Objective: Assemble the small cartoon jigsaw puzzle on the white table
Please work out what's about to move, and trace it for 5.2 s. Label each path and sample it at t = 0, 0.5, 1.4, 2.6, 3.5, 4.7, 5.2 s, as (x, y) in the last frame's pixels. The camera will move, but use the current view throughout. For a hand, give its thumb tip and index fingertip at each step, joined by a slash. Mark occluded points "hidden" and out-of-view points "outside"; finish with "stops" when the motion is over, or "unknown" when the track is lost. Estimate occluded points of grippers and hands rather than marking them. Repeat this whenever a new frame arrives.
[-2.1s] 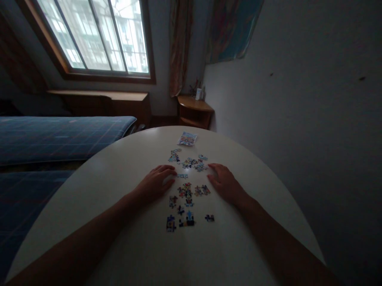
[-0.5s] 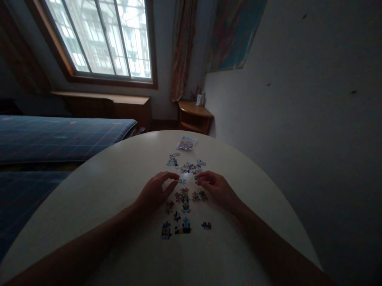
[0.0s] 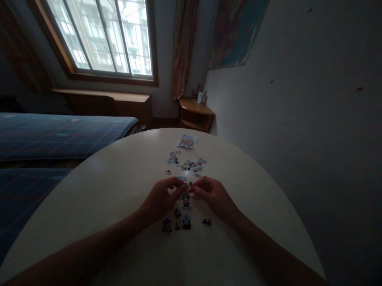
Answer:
pale pink and blue jigsaw piece: (190, 186) (198, 200) (203, 210) stops
dark pink multicolored jigsaw piece: hidden hidden hidden hidden (213, 181) (206, 216) (206, 218)
left hand: (186, 185)/(186, 190) (191, 199)/(191, 203) (213, 266)/(217, 241) (167, 175)/(169, 168) (180, 187)/(185, 184) (206, 248)/(214, 244) (205, 251)/(214, 238)
right hand: (191, 187)/(191, 188) (203, 203)/(201, 202) (206, 210)/(206, 211) (207, 172)/(201, 161) (213, 182)/(211, 182) (207, 217)/(204, 216) (208, 217)/(204, 218)

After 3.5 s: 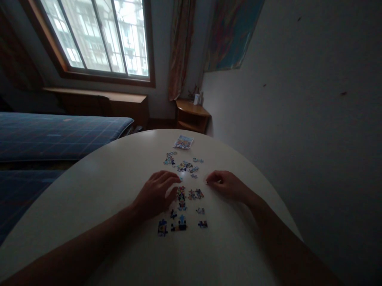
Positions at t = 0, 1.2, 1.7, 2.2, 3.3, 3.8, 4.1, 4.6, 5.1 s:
dark pink multicolored jigsaw piece: (208, 181) (202, 217) (202, 218) (202, 217) hidden hidden (202, 217) stops
left hand: (176, 187)/(181, 184) (201, 248)/(209, 244) (200, 251)/(209, 238) (199, 252)/(209, 238) (197, 248)/(207, 237) (198, 243)/(209, 236) (199, 245)/(210, 238) (160, 173)/(162, 168) (159, 175)/(161, 166)
right hand: (209, 183)/(207, 183) (203, 217)/(199, 216) (204, 217)/(199, 218) (203, 216)/(202, 212) (205, 216)/(198, 213) (206, 218)/(201, 213) (206, 217)/(201, 212) (206, 180)/(196, 173) (202, 174)/(201, 167)

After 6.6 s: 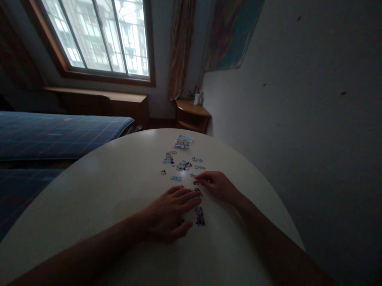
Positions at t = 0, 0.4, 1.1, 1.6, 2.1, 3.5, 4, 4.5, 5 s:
dark blue jigsaw piece: hidden hidden hidden hidden hidden (183, 179) (181, 185) (183, 186) (182, 191)
left hand: (188, 224)/(204, 202) (195, 232)/(203, 202) (196, 234)/(203, 201) (195, 229)/(203, 200) (153, 171)/(155, 165) (174, 182)/(174, 180) (178, 186)/(181, 190) (179, 191)/(182, 194) (180, 193)/(183, 196)
right hand: (197, 180)/(194, 180) (198, 182)/(193, 184) (199, 187)/(194, 188) (199, 192)/(194, 187) (202, 176)/(198, 171) (183, 180)/(182, 177) (182, 189)/(180, 184) (185, 189)/(182, 184) (184, 192)/(177, 187)

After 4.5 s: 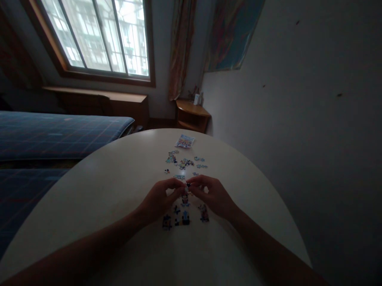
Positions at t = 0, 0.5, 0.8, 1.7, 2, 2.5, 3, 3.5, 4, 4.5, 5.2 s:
dark blue jigsaw piece: (187, 184) (187, 189) (186, 189) (180, 208) hidden hidden hidden (177, 217) stops
left hand: (184, 189)/(187, 191) (185, 190)/(187, 194) (183, 194)/(186, 191) (174, 211)/(180, 210) (173, 213)/(177, 217) (174, 211)/(174, 216) (174, 211)/(173, 215) (172, 205)/(174, 206) (173, 206)/(179, 210) (175, 203)/(178, 207) (159, 173)/(162, 168)
right hand: (189, 187)/(186, 182) (189, 190)/(182, 185) (187, 190)/(188, 184) (185, 223)/(184, 213) (183, 224)/(184, 216) (184, 224)/(185, 217) (183, 225)/(185, 216) (184, 223)/(184, 220) (184, 223)/(182, 217) (182, 222)/(181, 225) (204, 175)/(202, 170)

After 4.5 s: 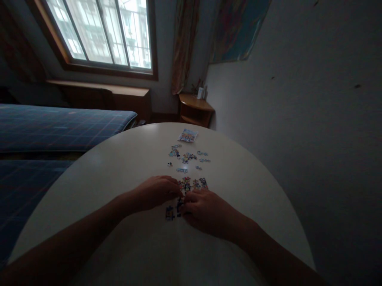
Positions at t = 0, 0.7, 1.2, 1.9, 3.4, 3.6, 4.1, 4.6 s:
blue and black jigsaw piece: hidden hidden hidden hidden (186, 174) (186, 179) (192, 196) (193, 207)
left hand: (178, 195)/(181, 200) (162, 166)/(165, 162) (166, 163)/(168, 159) (176, 162)/(177, 165) (184, 174)/(183, 172) (188, 183)/(187, 179) (183, 215)/(184, 219) (183, 226)/(181, 227)
right hand: (184, 213)/(184, 216) (207, 169)/(205, 164) (207, 169)/(204, 164) (207, 170)/(204, 165) (197, 177)/(194, 171) (188, 186)/(184, 179) (196, 197)/(191, 198) (197, 208)/(193, 209)

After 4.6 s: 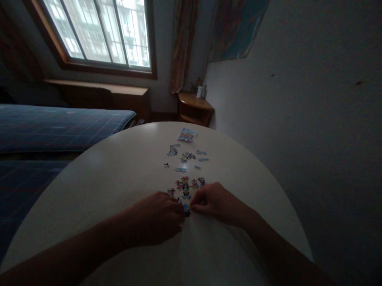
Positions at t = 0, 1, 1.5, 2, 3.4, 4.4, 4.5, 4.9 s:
left hand: (181, 227)/(179, 227) (180, 232)/(177, 228) (180, 231)/(178, 229) (179, 232)/(178, 226) (164, 169)/(169, 166) (182, 220)/(178, 224) (181, 220)/(175, 224) (180, 221)/(172, 227)
right hand: (195, 208)/(191, 209) (196, 205)/(193, 207) (195, 205)/(193, 206) (193, 208)/(196, 212) (208, 171)/(207, 170) (195, 210)/(195, 210) (194, 211)/(195, 212) (194, 210)/(192, 212)

